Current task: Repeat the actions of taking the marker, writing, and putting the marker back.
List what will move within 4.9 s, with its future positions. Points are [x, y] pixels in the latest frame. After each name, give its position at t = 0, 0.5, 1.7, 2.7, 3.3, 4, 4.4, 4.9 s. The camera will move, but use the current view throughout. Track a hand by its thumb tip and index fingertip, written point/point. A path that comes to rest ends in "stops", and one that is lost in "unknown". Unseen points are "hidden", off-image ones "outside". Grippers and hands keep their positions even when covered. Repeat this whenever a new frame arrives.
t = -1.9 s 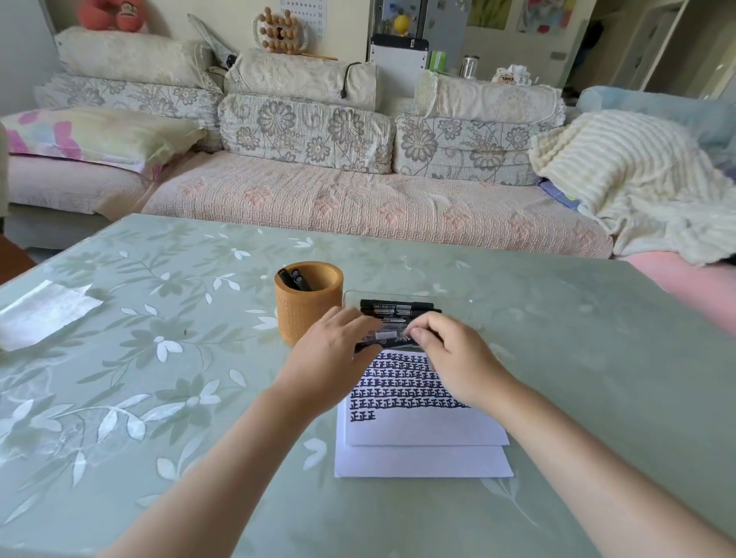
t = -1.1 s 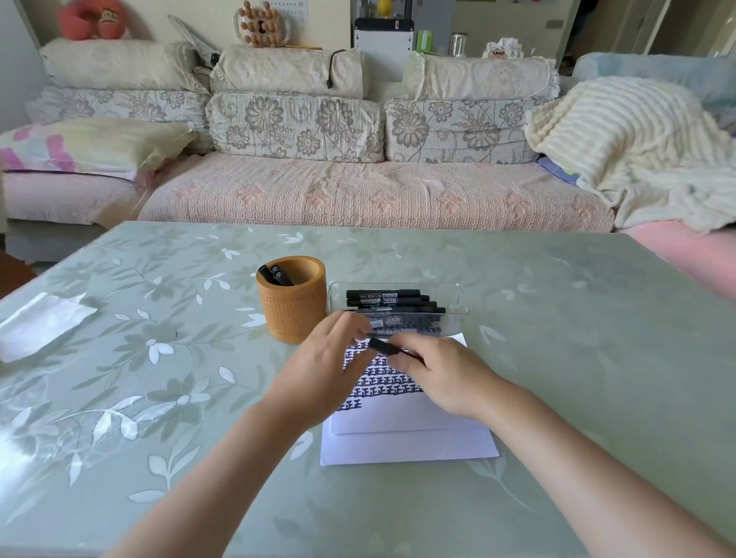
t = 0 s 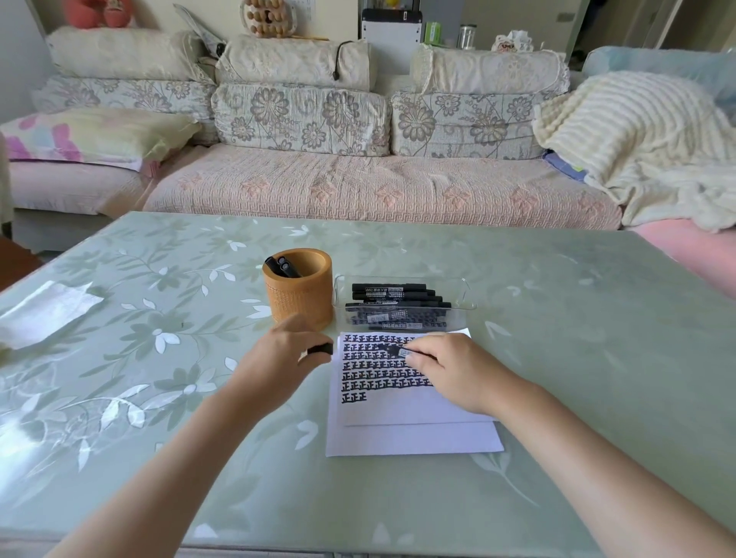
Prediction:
black marker: [409, 352] [400, 348] [408, 392] [409, 394] [410, 396] [394, 360] [384, 354] [373, 363]
black marker cap: [322, 347] [311, 363] [306, 365] [306, 365] [306, 365] [311, 365] [320, 350] [334, 362]
left hand: [327, 352]/[333, 346] [326, 364]/[322, 353] [345, 434]/[353, 418] [344, 434]/[352, 418] [344, 434]/[352, 417] [317, 369]/[318, 344] [321, 356]/[327, 350] [339, 367]/[344, 357]
right hand: [408, 353]/[426, 371] [410, 352]/[383, 353] [383, 391]/[400, 394] [385, 397]/[402, 395] [385, 401]/[401, 396] [404, 348]/[372, 323] [394, 360]/[381, 343] [388, 364]/[371, 354]

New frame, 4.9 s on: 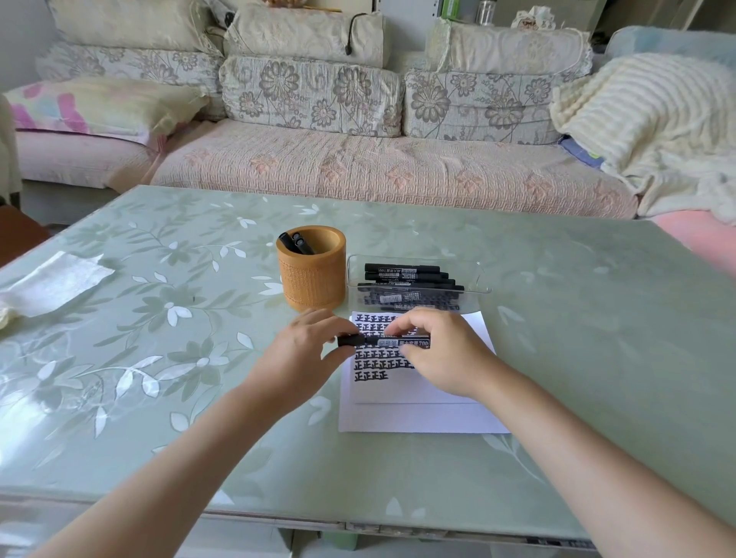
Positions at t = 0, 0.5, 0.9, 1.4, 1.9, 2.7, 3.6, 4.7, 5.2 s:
black marker: [389, 342] [379, 342] [360, 346] [339, 234] [310, 233] [313, 239] stops
black marker: hidden hidden hidden hidden hidden [397, 271] [399, 328] [401, 339] [391, 337]
black marker cap: [350, 339] [352, 343] [336, 343] [330, 209] [311, 226] hidden hidden hidden hidden
left hand: [353, 345]/[359, 335] [356, 343]/[361, 343] [351, 343]/[354, 343] [338, 333]/[340, 309] [339, 336]/[350, 319] [347, 341]/[351, 325] [371, 324]/[375, 320] [385, 340]/[383, 338] [377, 336]/[367, 337]
right hand: [402, 344]/[385, 333] [378, 347]/[374, 335] [368, 347]/[361, 347] [346, 237]/[341, 234] [318, 240]/[323, 239] [406, 271]/[403, 261] [411, 335]/[403, 312] [397, 341]/[403, 351] [387, 338]/[399, 350]

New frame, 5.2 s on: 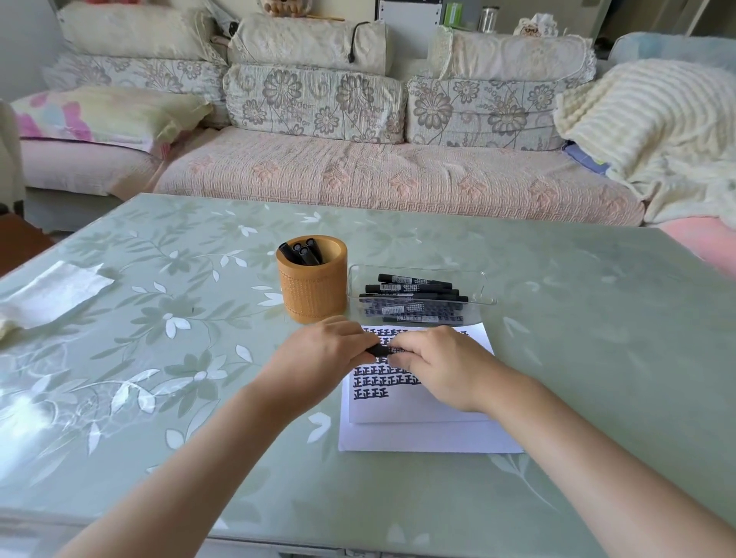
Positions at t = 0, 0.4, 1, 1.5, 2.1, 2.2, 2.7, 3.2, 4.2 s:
black marker: [393, 351] [391, 350] [415, 336] [428, 348] [438, 377] [437, 379] [435, 389] stops
black marker cap: [374, 350] [370, 349] [321, 341] [326, 350] [320, 349] stops
left hand: [379, 351]/[369, 351] [371, 350]/[362, 355] [326, 343]/[331, 337] [338, 352]/[338, 340] [360, 437]/[370, 419] stops
right hand: [388, 352]/[402, 364] [385, 353]/[397, 356] [416, 336]/[406, 322] [444, 351]/[400, 322] [408, 378]/[414, 373] [404, 381]/[419, 383] [404, 389]/[425, 392] [406, 391]/[425, 392] [406, 396]/[425, 395]

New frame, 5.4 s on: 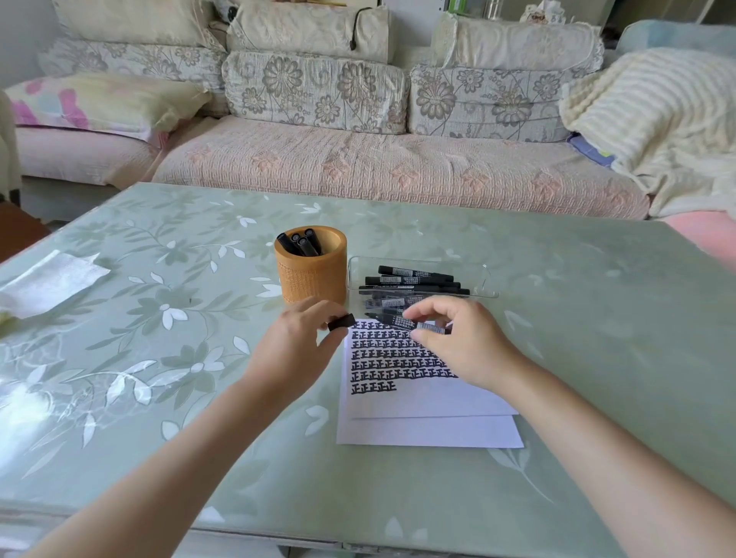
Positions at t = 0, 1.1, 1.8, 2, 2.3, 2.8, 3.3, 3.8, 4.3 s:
black marker: [409, 324] [389, 338] [366, 224] [330, 196] [321, 226] hidden hidden hidden hidden
black marker: hidden hidden hidden hidden hidden [400, 271] [394, 269] [434, 324] [462, 346]
black marker cap: [340, 322] [361, 335] [361, 190] [328, 162] hidden hidden hidden hidden hidden
left hand: [343, 329]/[348, 318] [359, 333]/[367, 330] [300, 240]/[309, 219] [301, 242]/[309, 222] [320, 231]/[315, 190] [316, 238]/[308, 208] [332, 239]/[328, 206] [405, 328]/[413, 313] [412, 337]/[413, 304]
right hand: [412, 330]/[405, 314] [388, 339]/[383, 331] [366, 228]/[362, 224] [329, 199]/[328, 196] [321, 234]/[315, 240] [406, 278]/[397, 266] [404, 263]/[392, 259] [443, 335]/[442, 319] [448, 326]/[443, 328]

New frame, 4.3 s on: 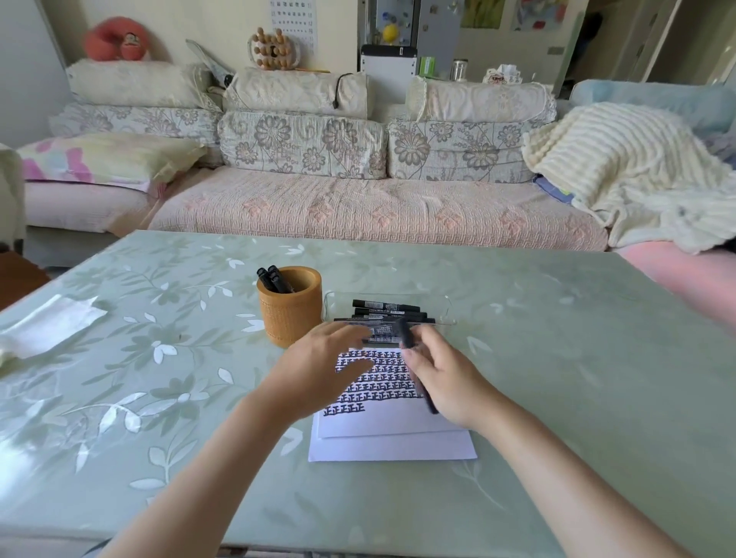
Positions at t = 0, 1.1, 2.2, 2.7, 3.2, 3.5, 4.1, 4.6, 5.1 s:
black marker: [416, 366] [375, 377] [384, 356] [410, 373] [413, 395] [408, 399] stops
black marker cap: [404, 333] [354, 374] [294, 377] [291, 387] stops
left hand: [372, 359]/[374, 331] [357, 372]/[356, 370] [303, 375]/[298, 369] [353, 432]/[359, 422] [350, 445]/[360, 430] stops
right hand: [404, 349]/[400, 351] [379, 378]/[391, 391] [402, 367]/[371, 368] [389, 373]/[381, 364] [380, 400]/[395, 400] [376, 404]/[390, 406] [377, 406]/[393, 407] stops

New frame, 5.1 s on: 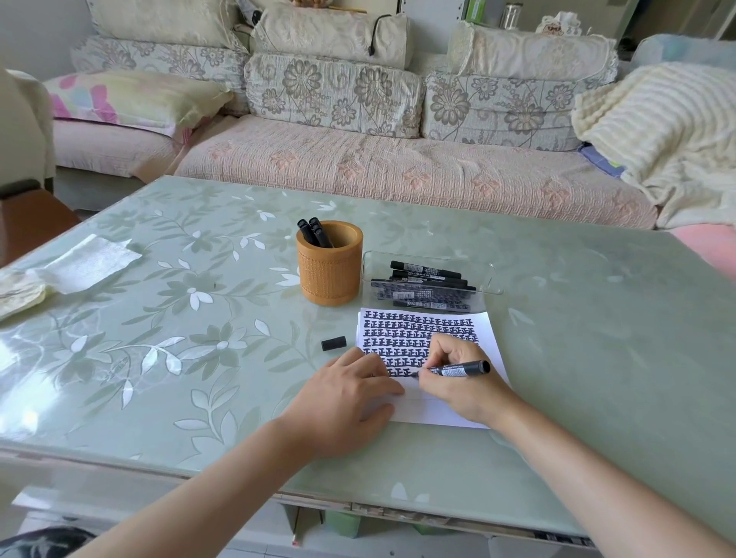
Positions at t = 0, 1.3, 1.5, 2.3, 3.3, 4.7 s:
black marker: [454, 370] [420, 330] [413, 333] [397, 343] [362, 214] [323, 225]
black marker cap: [333, 343] [351, 335] [359, 337] [369, 341] [362, 186] [318, 216]
left hand: [390, 405]/[402, 391] [349, 341]/[354, 333] [358, 343]/[363, 335] [369, 343]/[375, 338] [353, 335]/[362, 318] [362, 333]/[366, 324]
right hand: [424, 375]/[438, 372] [420, 336]/[409, 323] [419, 337]/[406, 327] [395, 345]/[391, 335] [367, 213]/[363, 208] [423, 269]/[419, 268]

